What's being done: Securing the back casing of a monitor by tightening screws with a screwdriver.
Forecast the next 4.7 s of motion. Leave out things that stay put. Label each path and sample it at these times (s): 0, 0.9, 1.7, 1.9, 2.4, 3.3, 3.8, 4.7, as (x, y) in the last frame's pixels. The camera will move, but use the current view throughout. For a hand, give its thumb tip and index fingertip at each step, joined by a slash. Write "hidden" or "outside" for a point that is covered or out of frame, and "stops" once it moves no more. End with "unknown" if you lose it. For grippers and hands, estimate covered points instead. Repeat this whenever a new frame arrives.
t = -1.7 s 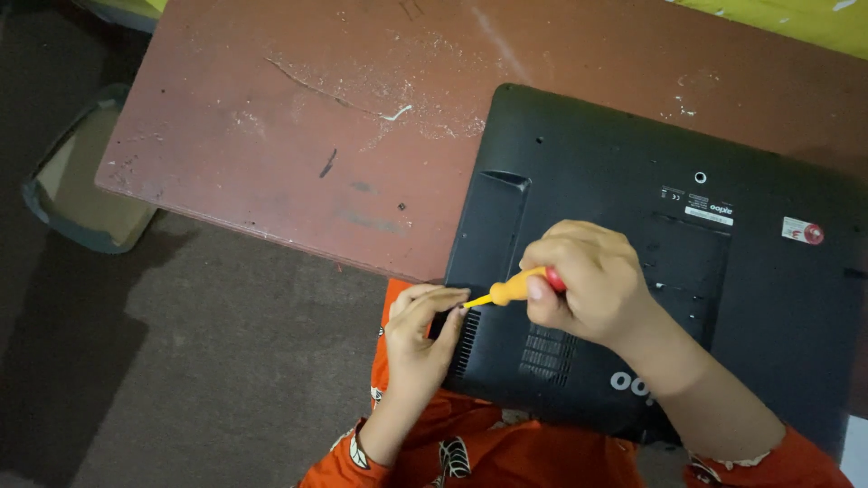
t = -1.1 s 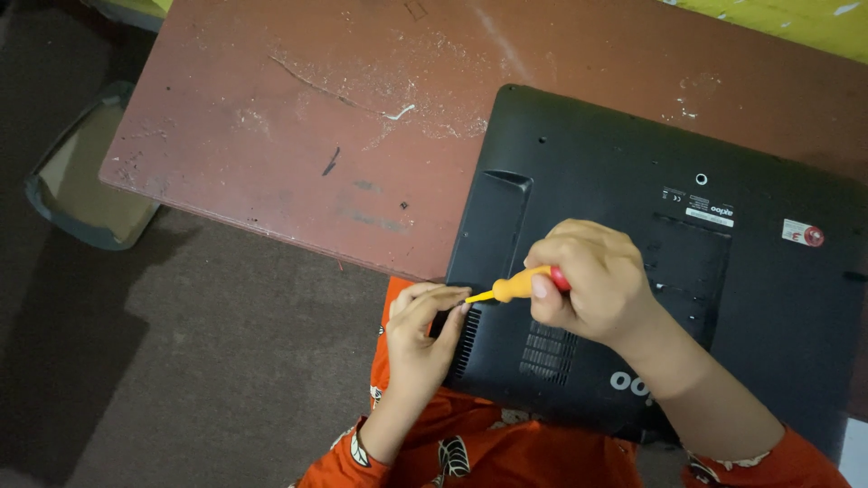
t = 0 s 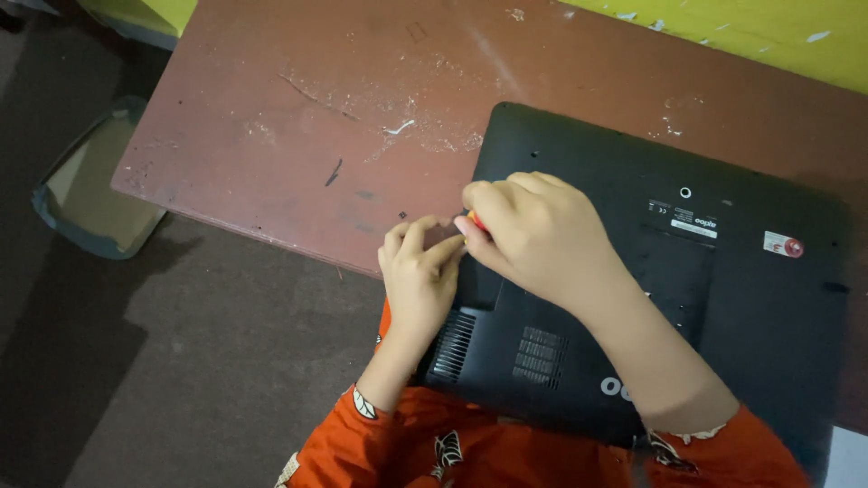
yellow screwdriver with red cap: (471, 222) (470, 226) (463, 224) (470, 220) (494, 213) stops
left hand: (462, 250)/(461, 244) (444, 247)/(453, 234) (398, 248)/(408, 234) (409, 250)/(416, 236) (448, 247)/(451, 239) (450, 246)/(454, 238) (450, 246)/(454, 238) (456, 243)/(457, 247)
right hand: (466, 210)/(480, 212) (510, 234)/(477, 240) (482, 223)/(469, 223) (499, 219)/(475, 215) (515, 213)/(501, 212) (518, 212)/(500, 210) (514, 215)/(499, 213) (511, 215)/(502, 213)

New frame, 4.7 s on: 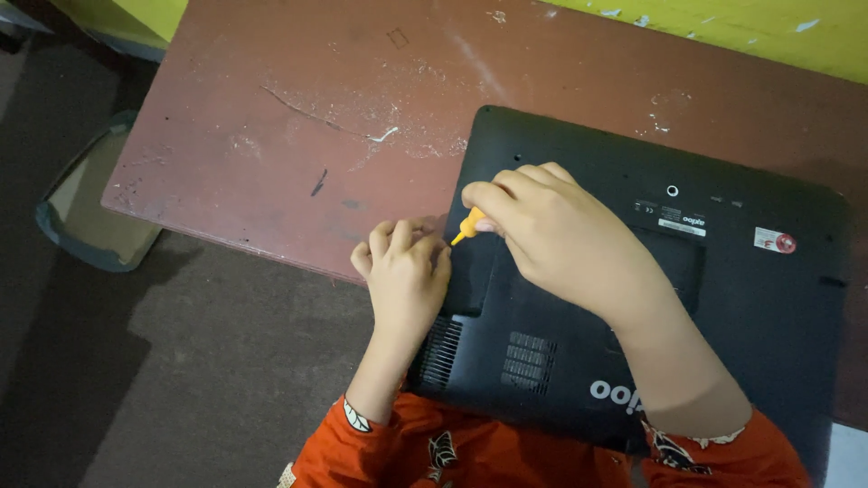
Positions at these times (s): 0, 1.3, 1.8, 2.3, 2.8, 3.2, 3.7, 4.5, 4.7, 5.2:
yellow screwdriver with red cap: (475, 221) (471, 237) (433, 215) (437, 225) (444, 233) (452, 234) (452, 227) (449, 221) (455, 227) (432, 271)
left hand: (442, 249)/(443, 252) (455, 260)/(444, 239) (434, 244)/(441, 249) (446, 240)/(453, 247) (447, 243)/(451, 252) (449, 248)/(457, 230) (446, 237)/(465, 230) (427, 244)/(434, 218) (417, 291)/(429, 280) (441, 325)/(434, 314)
right hand: (488, 222)/(479, 219) (445, 255)/(503, 243) (483, 232)/(439, 227) (420, 279)/(451, 207) (422, 290)/(468, 221) (448, 236)/(466, 226) (495, 205)/(470, 220) (463, 209)/(470, 191) (446, 212)/(495, 229) (408, 273)/(453, 275)

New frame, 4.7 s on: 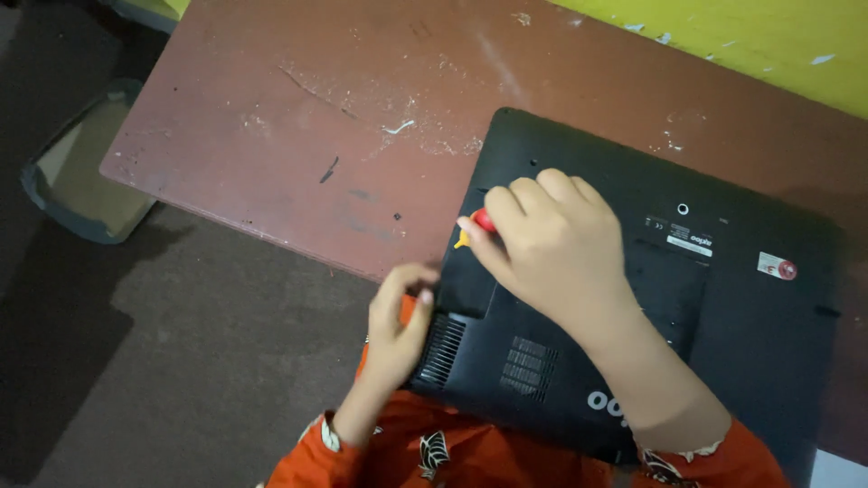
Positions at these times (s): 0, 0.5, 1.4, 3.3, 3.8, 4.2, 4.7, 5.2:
yellow screwdriver with red cap: (473, 228) (447, 270) (661, 204) (491, 196) (506, 189) (506, 190) (504, 198) (495, 230)
black Axioo monitor: (628, 297) (630, 301) (646, 348) (639, 277) (645, 284) stops
left hand: (425, 289)/(436, 279) (443, 325)/(434, 313) (481, 359)/(487, 342) (510, 416)/(509, 416) (420, 280)/(424, 278) (425, 288)/(433, 284) (412, 277)/(422, 274) (419, 269)/(413, 252)
right hand: (465, 211)/(514, 233) (422, 270)/(468, 275) (692, 237)/(688, 216) (535, 191)/(516, 183) (549, 192)/(533, 179) (540, 190)/(524, 181) (541, 195)/(526, 185) (540, 207)/(515, 210)

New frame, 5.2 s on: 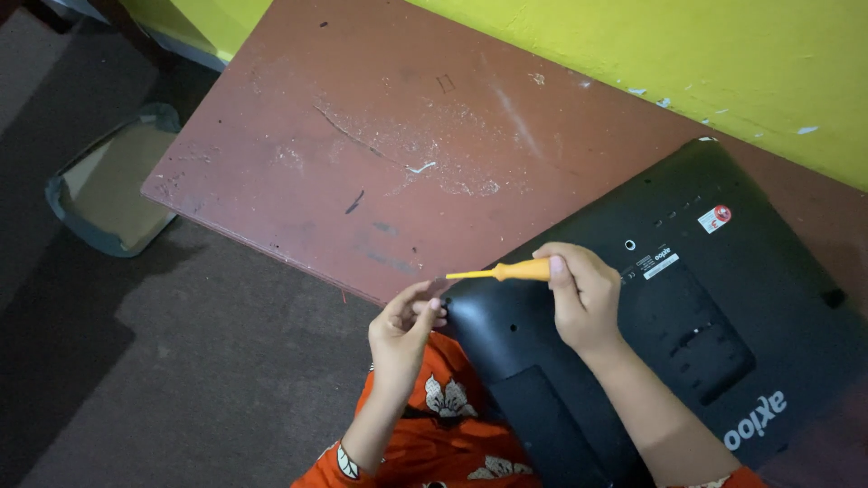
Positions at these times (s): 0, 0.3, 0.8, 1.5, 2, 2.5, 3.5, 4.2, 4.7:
yellow screwdriver with red cap: (513, 271) (509, 280) (517, 286) (512, 290) (466, 296) (464, 285) (495, 264) (476, 274) (450, 312)
left hand: (435, 303)/(430, 286) (435, 300)/(434, 289) (441, 304)/(440, 295) (440, 308)/(442, 299) (447, 306)/(449, 298) (449, 301)/(449, 296) (446, 297)/(451, 293) (410, 284)/(423, 273) (413, 287)/(425, 275)
right hand: (557, 252)/(533, 253) (552, 257)/(527, 261) (556, 272)/(534, 274) (551, 272)/(532, 278) (453, 301)/(461, 281) (451, 292)/(460, 275) (512, 245)/(504, 242) (473, 262)/(479, 254) (446, 315)/(450, 295)

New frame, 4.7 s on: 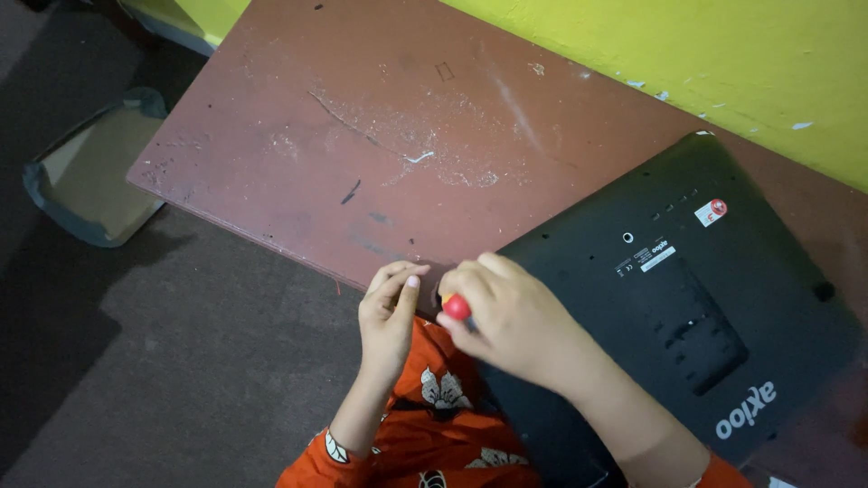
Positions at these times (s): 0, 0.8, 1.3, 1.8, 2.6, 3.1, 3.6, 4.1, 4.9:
yellow screwdriver with red cap: (453, 304) (451, 296) (450, 283) (441, 278) (465, 296) (469, 302) (462, 301) (465, 295) (448, 276)
left hand: (413, 278)/(425, 266) (434, 295)/(443, 277) (426, 297)/(443, 297) (444, 289)/(442, 259) (465, 306)/(457, 278) (465, 312)/(464, 278) (459, 302)/(460, 278) (453, 300)/(460, 278) (441, 288)/(460, 298)
right hand: (449, 306)/(453, 286) (438, 307)/(456, 286) (484, 302)/(430, 277) (477, 292)/(435, 266) (443, 300)/(480, 293) (448, 303)/(480, 294) (446, 304)/(480, 300) (450, 299)/(473, 288) (460, 312)/(443, 279)

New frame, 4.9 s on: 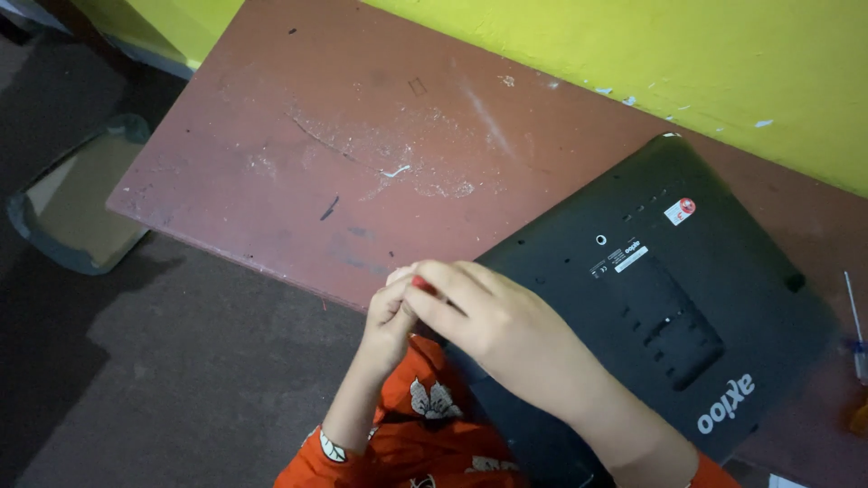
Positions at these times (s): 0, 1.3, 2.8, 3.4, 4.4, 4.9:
yellow screwdriver with red cap: (422, 285) (531, 232) outside outside outside (550, 472)
small black screw: hidden hidden (491, 470) (488, 479) outside hidden
left hand: (416, 296)/(438, 305) (389, 260)/(390, 253) (481, 466)/(479, 467) (480, 476)/(490, 473) outside (460, 450)/(472, 450)
right hand: (432, 319)/(412, 288) (538, 262)/(546, 223) outside outside outside (557, 483)/(573, 449)

